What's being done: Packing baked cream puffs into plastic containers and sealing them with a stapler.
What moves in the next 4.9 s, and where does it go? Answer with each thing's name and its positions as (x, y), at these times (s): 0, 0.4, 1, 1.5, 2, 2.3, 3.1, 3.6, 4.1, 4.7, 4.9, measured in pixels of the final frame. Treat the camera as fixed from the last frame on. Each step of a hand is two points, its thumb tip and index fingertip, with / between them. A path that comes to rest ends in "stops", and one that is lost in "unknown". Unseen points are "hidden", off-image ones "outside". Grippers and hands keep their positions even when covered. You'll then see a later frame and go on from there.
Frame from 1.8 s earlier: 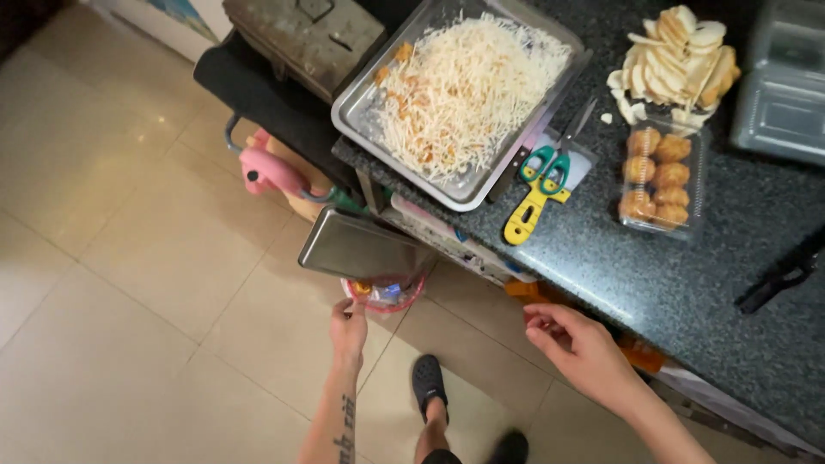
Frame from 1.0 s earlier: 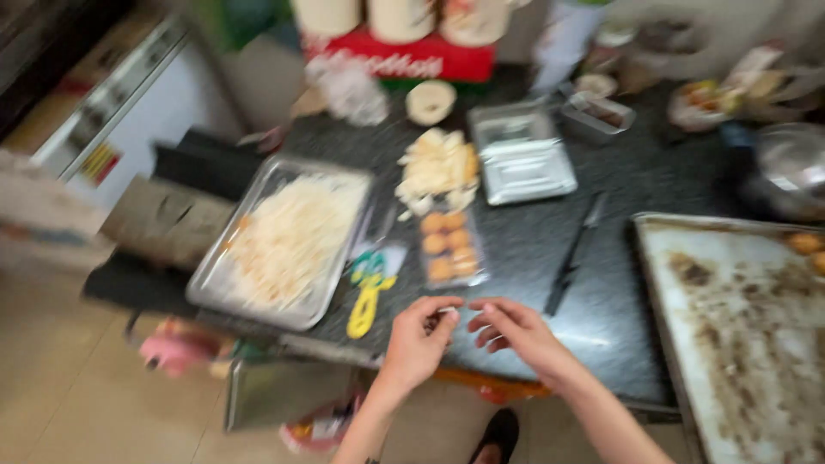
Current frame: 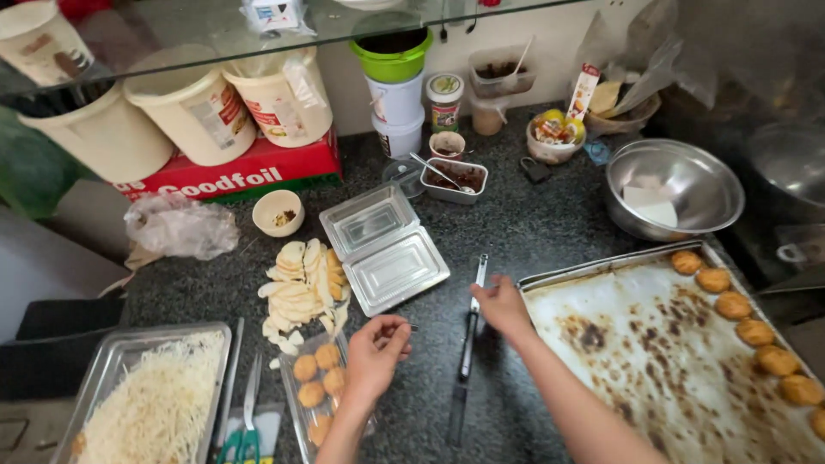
black stapler: (468, 345) (479, 348) (455, 369) (458, 387) (455, 396) (457, 398) (457, 397) (492, 321) (448, 358) (444, 377) (434, 368)
left hand: (405, 333)/(406, 328) (387, 311)/(389, 307) (408, 317)/(412, 314) (421, 315)/(425, 309) (441, 325)/(443, 317) (443, 332)/(446, 324) (446, 323)/(435, 274) (470, 403)/(449, 324) (424, 391)/(415, 339) (409, 396)/(417, 400) (391, 412)/(399, 408)
right hand: (475, 292)/(493, 283) (479, 277)/(495, 279) (462, 299)/(446, 297) (461, 310)/(447, 342) (449, 336)/(440, 342) (447, 339)/(441, 350) (452, 338)/(440, 352) (536, 269)/(528, 271) (447, 393)/(479, 339) (398, 380)/(407, 401) (404, 369)/(399, 378)

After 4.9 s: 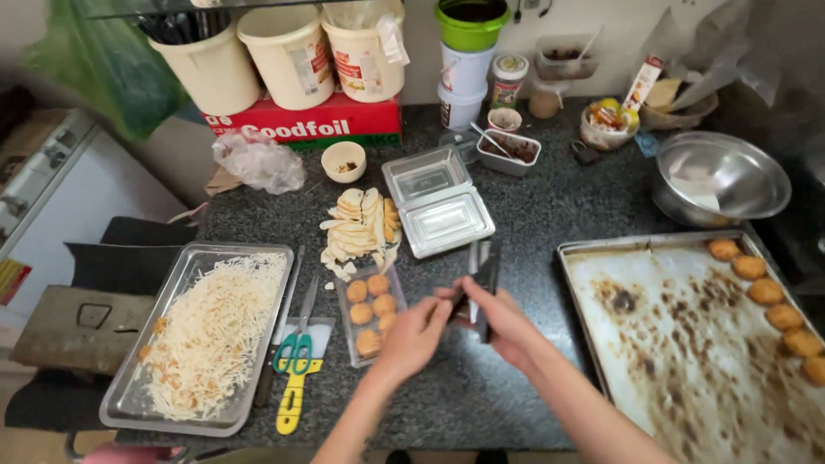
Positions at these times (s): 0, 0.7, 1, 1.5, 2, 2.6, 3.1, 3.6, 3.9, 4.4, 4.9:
black stapler: (481, 289) (520, 376) (529, 419) (499, 457) (494, 463) (489, 455) (569, 460) (586, 447) (600, 457) (544, 455) (507, 455)
clear plastic container of cream puffs: (374, 313) (402, 322) (426, 346) (430, 347) (465, 374) (464, 373) (465, 372) (444, 378) (442, 392) (435, 390) (431, 400)
left hand: (446, 307)/(449, 313) (411, 333)/(405, 309) (391, 355)/(382, 334) (444, 406)/(444, 412) (463, 437)/(463, 442) (464, 440)/(465, 446) (428, 424)/(427, 426) (466, 386)/(460, 354) (459, 422)/(482, 401) (496, 389)/(491, 391) (495, 417)/(488, 420)
right hand: (463, 272)/(454, 285) (542, 348)/(503, 376) (543, 385)/(511, 418) (507, 441)/outside (507, 460)/outside (504, 456)/outside (543, 445)/(543, 460) (566, 433)/(561, 426) (567, 446)/outside (555, 447)/outside (524, 453)/outside

